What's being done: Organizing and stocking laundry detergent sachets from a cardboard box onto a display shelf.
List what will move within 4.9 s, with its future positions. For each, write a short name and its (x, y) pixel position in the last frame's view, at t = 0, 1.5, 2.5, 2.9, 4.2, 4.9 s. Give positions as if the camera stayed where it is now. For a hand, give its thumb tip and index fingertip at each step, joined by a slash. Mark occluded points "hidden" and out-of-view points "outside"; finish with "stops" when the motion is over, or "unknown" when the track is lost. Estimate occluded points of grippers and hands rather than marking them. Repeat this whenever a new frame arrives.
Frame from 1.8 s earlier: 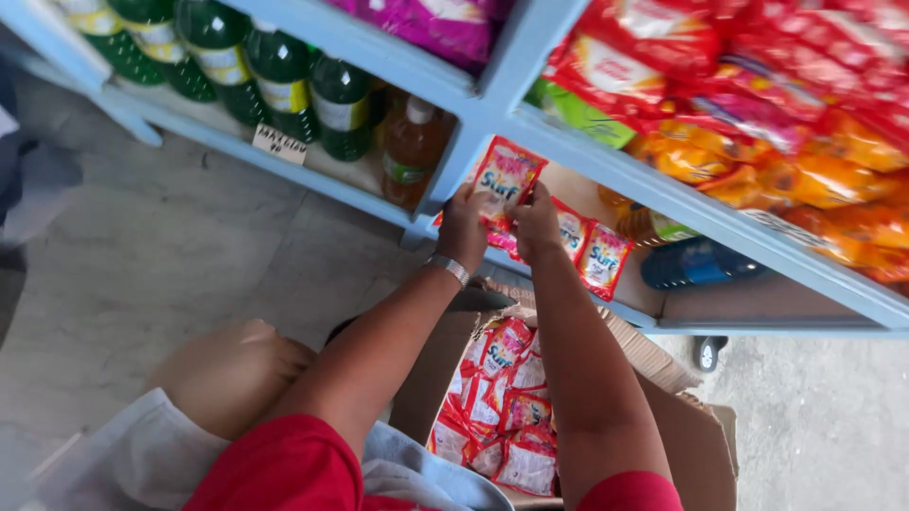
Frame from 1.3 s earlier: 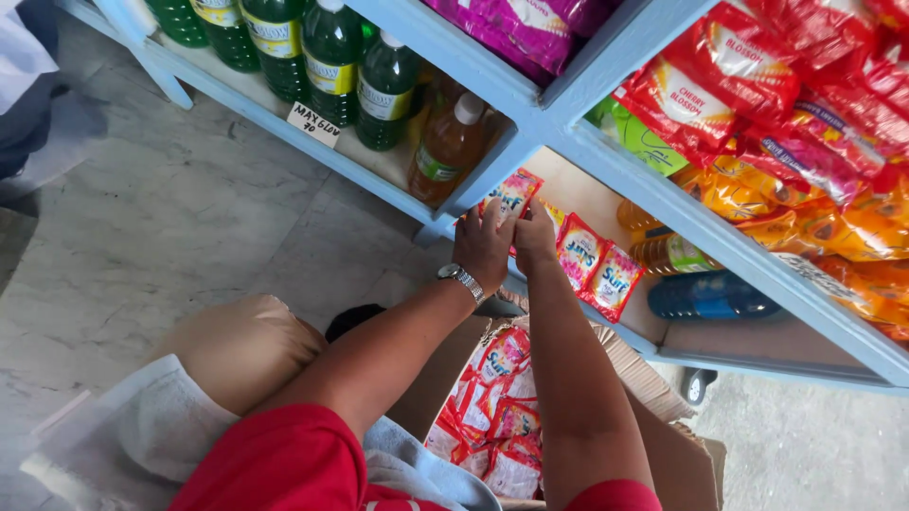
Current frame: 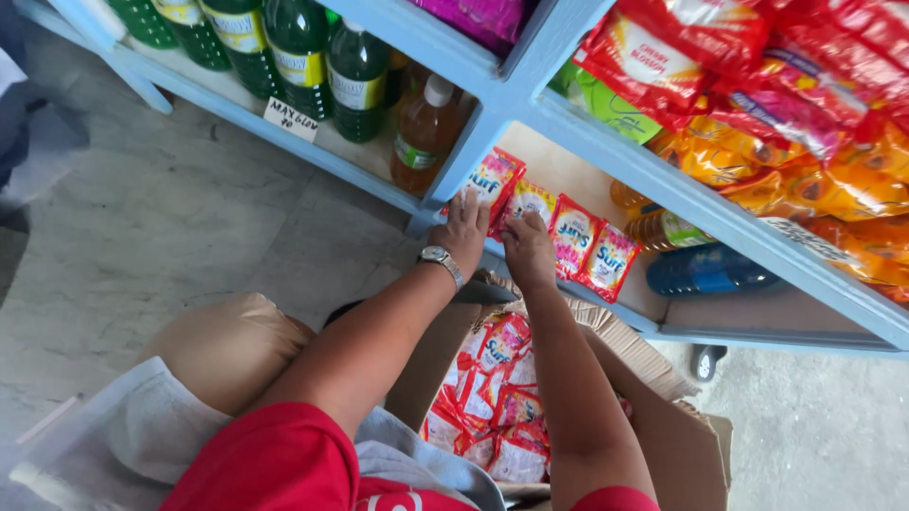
red Surf detergent sachet strip: hidden (612, 403) (583, 414) (728, 409) (628, 425) (664, 405)
left hand: (473, 224)/(482, 200) (519, 343)/(540, 340) (597, 420)/(624, 417) (617, 384)/(648, 378) (636, 402)/(657, 401) (677, 400)/(711, 365)
right hand: (503, 233)/(507, 222) (570, 408)/(589, 401) (594, 430)/(592, 423) (765, 458)/(778, 452) (650, 458)/(646, 444) (676, 407)/(681, 389)

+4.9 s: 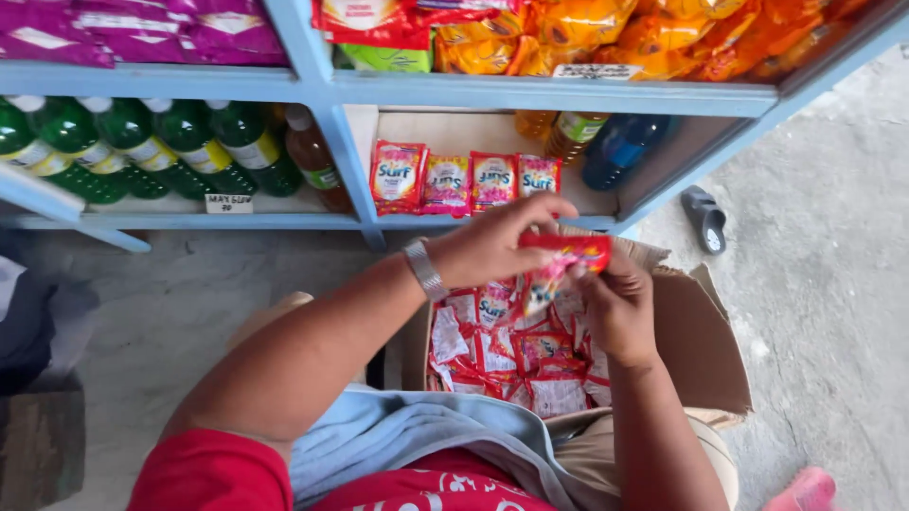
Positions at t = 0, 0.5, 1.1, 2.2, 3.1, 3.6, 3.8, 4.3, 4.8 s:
red Surf detergent sachet strip: (558, 270) (551, 282) (541, 276) (554, 249) (580, 272) (576, 278) (566, 257) (524, 239) (521, 239)
left hand: (554, 258)/(571, 218) (552, 269)/(558, 245) (550, 263)/(553, 238) (562, 229)/(562, 204) (600, 253)/(600, 226) (606, 246)/(602, 220) (582, 209)/(578, 178) (544, 170)/(534, 156) (535, 170)/(524, 159)
right hand: (577, 268)/(572, 252) (571, 276)/(575, 252) (565, 268)/(575, 258) (540, 276)/(549, 239) (515, 290)/(482, 319) (567, 252)/(523, 246) (591, 253)/(543, 229) (533, 281)/(512, 260) (520, 294)/(512, 274)

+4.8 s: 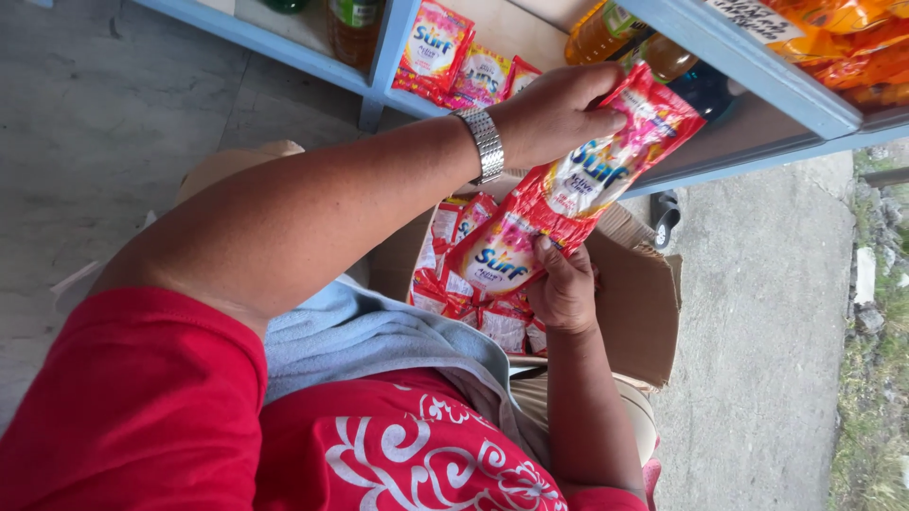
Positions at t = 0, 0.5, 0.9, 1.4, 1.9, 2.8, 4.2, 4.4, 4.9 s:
red Surf detergent sachet strip: (571, 187) (572, 186) (599, 222) (636, 244) (594, 216) (545, 221) (587, 241) (581, 243) (575, 246)
left hand: (626, 120)/(614, 104) (578, 126)/(576, 85) (571, 162)/(584, 130) (620, 237)/(625, 222) (588, 216)/(591, 194) (549, 207)/(535, 192) (579, 245)/(592, 200) (585, 238)/(597, 199) (585, 231)/(598, 207)
right hand: (544, 243)/(541, 220) (576, 245)/(580, 216) (615, 250)/(635, 242) (691, 235)/(696, 223) (643, 225)/(641, 205) (557, 233)/(541, 227) (623, 237)/(617, 211) (625, 240)/(612, 216) (617, 241)/(602, 218)

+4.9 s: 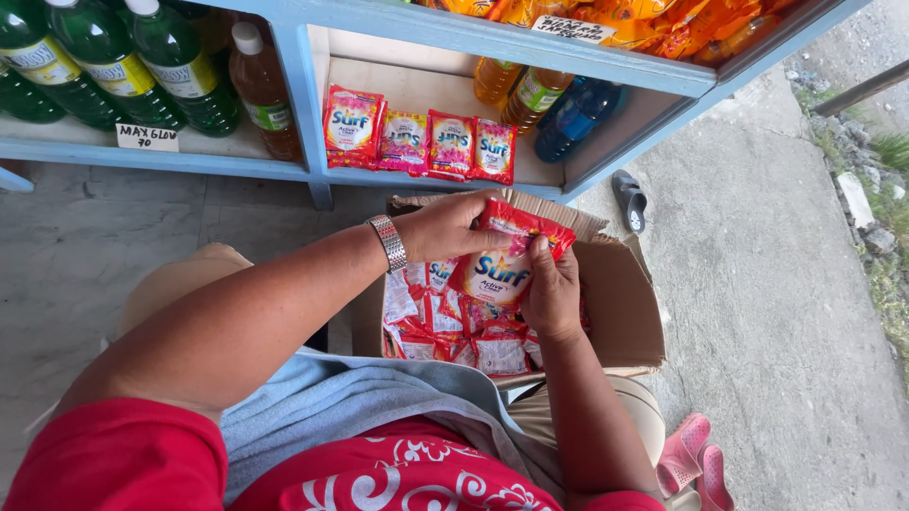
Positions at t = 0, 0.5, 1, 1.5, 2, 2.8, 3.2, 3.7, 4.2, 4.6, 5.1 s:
red Surf detergent sachet strip: (508, 258) (495, 268) (488, 220) (489, 216) (509, 209) (480, 226) (446, 194) (411, 160) stops
left hand: (509, 242)/(518, 218) (507, 244)/(504, 231) (489, 184)/(491, 175) (491, 177)/(497, 175) (491, 241)/(486, 206) (468, 235)/(462, 207) (431, 205)/(422, 177) (398, 184)/(395, 160) (393, 184)/(397, 166) stops
right hand: (543, 243)/(527, 226) (554, 232)/(523, 210) (497, 254)/(495, 225) (496, 262)/(499, 234) (519, 245)/(520, 232) (496, 251)/(488, 242) (463, 217)/(458, 213) (428, 196)/(428, 192) (426, 201)/(417, 172) (446, 206)/(441, 169) (473, 210)/(454, 186)

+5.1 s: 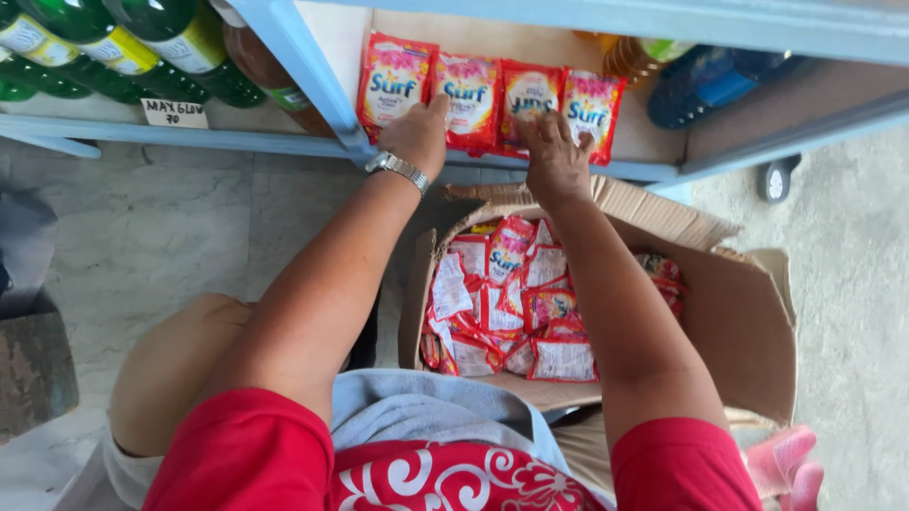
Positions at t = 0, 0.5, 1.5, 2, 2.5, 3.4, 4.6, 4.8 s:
red Surf detergent sachet strip: (466, 97) (444, 97) stops
left hand: (439, 120)/(443, 101) (468, 173)/(473, 151) (495, 243)/(500, 236) (488, 266)/(493, 259) (482, 256)/(486, 251) (464, 248)/(471, 245) (445, 267)/(456, 261) (434, 280)/(466, 266)
right hand: (543, 156)/(519, 123) (635, 210)/(639, 191) unknown

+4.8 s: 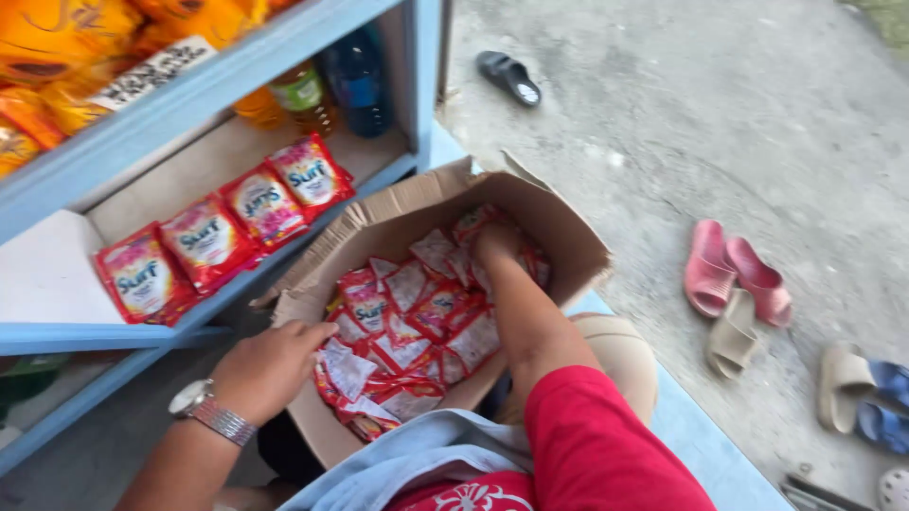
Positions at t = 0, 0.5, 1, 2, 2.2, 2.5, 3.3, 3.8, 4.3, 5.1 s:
red and white detergent sachet strip: (483, 227) (443, 220) (347, 300) (330, 299) (322, 302) (331, 305) (342, 319) (345, 329) (357, 327) (161, 270)
left hand: (316, 358)/(337, 328) (342, 332)/(356, 302) (357, 342)/(338, 271) (327, 313)/(320, 279) (311, 309)/(308, 275) (313, 306)/(320, 277) (308, 301)/(318, 289) (323, 331)/(317, 288) (362, 341)/(362, 308) (143, 317)/(139, 282)
right hand: (487, 237)/(491, 225) (448, 208)/(442, 198) (358, 311)/(340, 296) (343, 317)/(326, 294) (339, 322)/(324, 296) (350, 305)/(333, 288) (346, 301)/(337, 292) (344, 321)/(331, 295) (368, 322)/(344, 297) (363, 332)/(353, 327)

